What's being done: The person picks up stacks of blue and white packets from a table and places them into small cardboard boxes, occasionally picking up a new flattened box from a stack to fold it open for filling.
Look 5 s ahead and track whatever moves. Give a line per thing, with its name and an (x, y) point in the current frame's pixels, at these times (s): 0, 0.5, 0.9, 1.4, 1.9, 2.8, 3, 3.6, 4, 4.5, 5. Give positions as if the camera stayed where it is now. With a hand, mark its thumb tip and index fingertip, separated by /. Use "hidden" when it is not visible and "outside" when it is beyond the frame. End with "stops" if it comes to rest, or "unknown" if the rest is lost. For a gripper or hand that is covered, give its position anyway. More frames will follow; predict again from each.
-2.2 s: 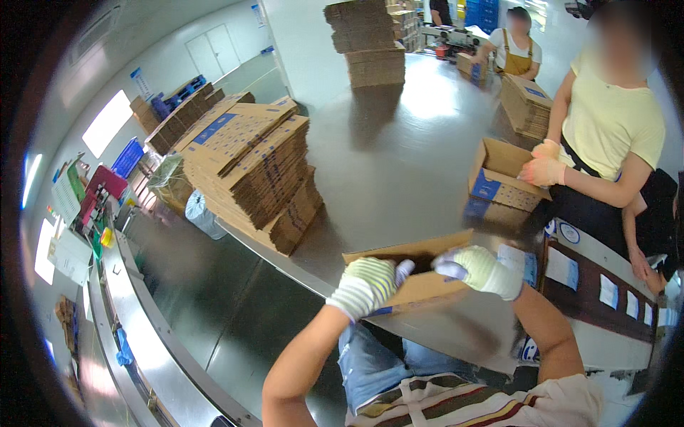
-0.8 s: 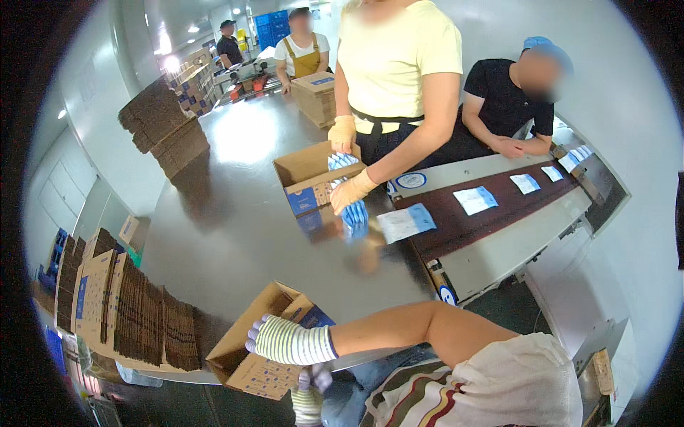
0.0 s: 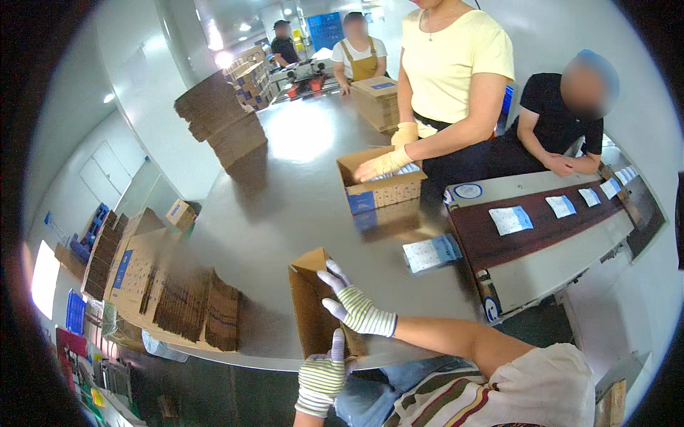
brown and blue cardboard box: (323, 307) (315, 307) (313, 307) (309, 309) (311, 308) (305, 306) (307, 308) (311, 309) (312, 310) (312, 305) (301, 309)
stack of blue and white packets: hidden hidden hidden hidden hidden (432, 251) (432, 251) (432, 251) (432, 251) (432, 251) (417, 274)
left hand: (356, 366)/(335, 334) (359, 355)/(335, 330) (356, 353)/(336, 328) (349, 352)/(333, 327) (351, 349)/(333, 329) (356, 344)/(340, 330) (351, 343)/(339, 331) (349, 350)/(340, 331) (343, 352)/(341, 333) (347, 349)/(344, 331) (341, 353)/(338, 334)
right hand: (326, 302)/(323, 274) (319, 298)/(312, 273) (318, 298)/(309, 273) (311, 296)/(300, 272) (362, 337)/(349, 316) (355, 351)/(349, 316) (353, 356)/(347, 319) (353, 353)/(348, 319) (381, 344)/(370, 320) (502, 219)/(490, 212) (434, 282)/(427, 256)

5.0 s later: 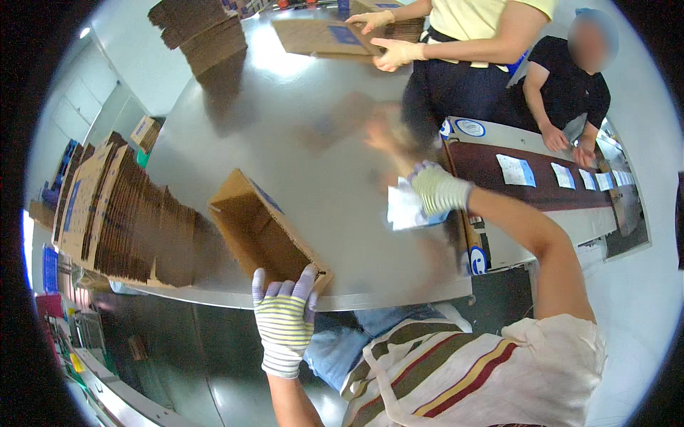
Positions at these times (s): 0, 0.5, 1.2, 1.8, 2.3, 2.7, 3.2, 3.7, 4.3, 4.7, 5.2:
brown and blue cardboard box: (267, 233) (256, 216) (292, 228) (265, 226) (266, 233) (267, 231) (265, 230) (290, 246) (291, 238) (266, 237) (261, 247)
stack of blue and white packets: (415, 205) (251, 252) (292, 278) hidden hidden hidden hidden hidden (304, 280) stops
stack of blue and white packets: hidden hidden (421, 186) (421, 186) (421, 186) (421, 186) (402, 247) (228, 227) (266, 235) (278, 257) (291, 262)
left hand: (312, 292)/(311, 268) (321, 284)/(322, 263) (291, 228)/(287, 227) (314, 269)/(299, 264) (304, 268)/(292, 259) (304, 267)/(294, 257) (308, 266)/(294, 256) (317, 262)/(303, 258) (246, 190)/(235, 184) (274, 232)/(274, 229) (289, 256)/(273, 239)
right hand: (421, 217)/(417, 186) (300, 255)/(274, 244) (327, 289)/(299, 235) (318, 301)/(291, 232) (519, 160)/(515, 149) (461, 166)/(451, 147) (417, 256)/(402, 226) (256, 249)/(236, 192) (290, 245)/(267, 191) (315, 320)/(299, 304) (358, 266)/(348, 248)

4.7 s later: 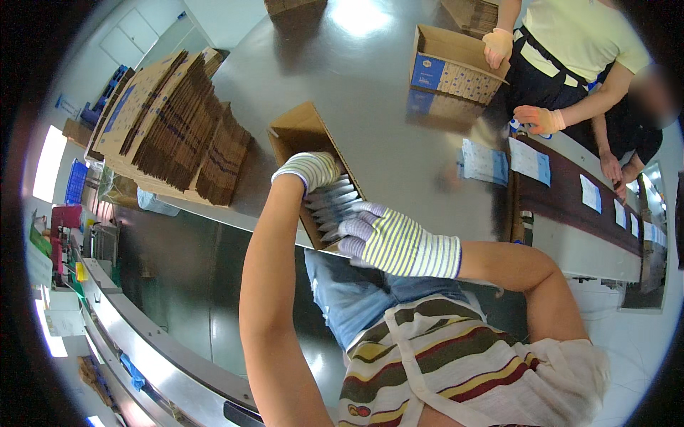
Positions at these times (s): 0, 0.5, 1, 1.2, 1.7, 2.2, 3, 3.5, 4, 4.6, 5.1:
brown and blue cardboard box: (318, 176) (323, 181) (339, 171) (330, 176) (329, 175) (328, 174) (339, 186) (345, 172) outside stops
stack of blue and white packets: (329, 195) (347, 199) (364, 194) hidden hidden hidden hidden hidden hidden hidden hidden
stack of blue and white packets: (484, 163) (484, 163) (484, 163) (484, 163) (466, 188) (452, 222) (310, 137) (348, 150) outside hidden hidden
brown and blue cardboard box: (134, 104) (134, 104) (134, 104) (134, 104) (134, 104) (134, 104) (134, 104) (134, 104) (134, 104) (132, 94) (121, 112)
left hand: (329, 172)/(328, 171) (341, 197)/(329, 177) (356, 193)/(345, 170) (347, 195)/(335, 177) (353, 192)/(340, 176) (356, 189)/(341, 176) (366, 191)/(348, 172) (374, 202)/(368, 184) (277, 227)/(281, 204) (179, 76)/(187, 41) (180, 59)/(177, 51)
right hand: (354, 263)/(343, 243) (409, 221)/(405, 201) (575, 189)/(571, 171) (546, 160)/(538, 149) (470, 199)/(469, 170) (468, 236)/(475, 238) (327, 154)/(319, 101) (362, 269)/(336, 254) (360, 121)/(359, 91) (375, 170)/(378, 148) (376, 171)/(377, 150)

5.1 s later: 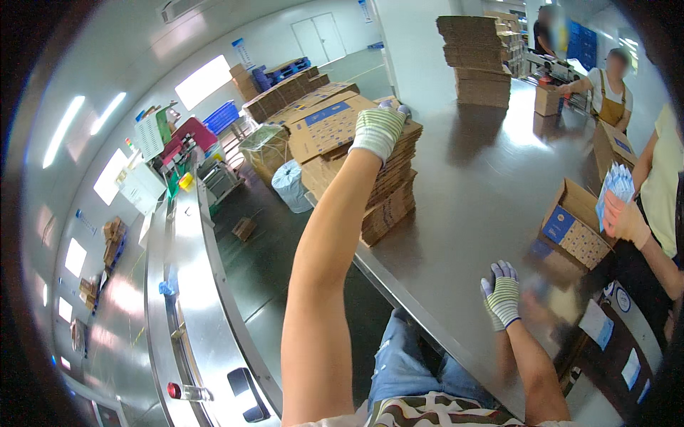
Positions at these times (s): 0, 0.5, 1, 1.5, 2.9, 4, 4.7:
brown and blue cardboard box: (333, 123) (478, 256) (497, 300) (471, 293) (478, 285) (479, 288) (460, 291)
left hand: (398, 119)/(395, 109) (402, 293)/(408, 274) (441, 297)/(432, 298) (404, 275)/(401, 273) (454, 281)/(443, 279) (471, 320)/(469, 291) (452, 341)/(458, 329)
right hand: (486, 283)/(495, 267) (560, 242)/(561, 222) (577, 273)/(578, 260) (534, 267)/(553, 242) (494, 291)/(514, 298) (500, 289)/(506, 284) (465, 323)/(483, 290)

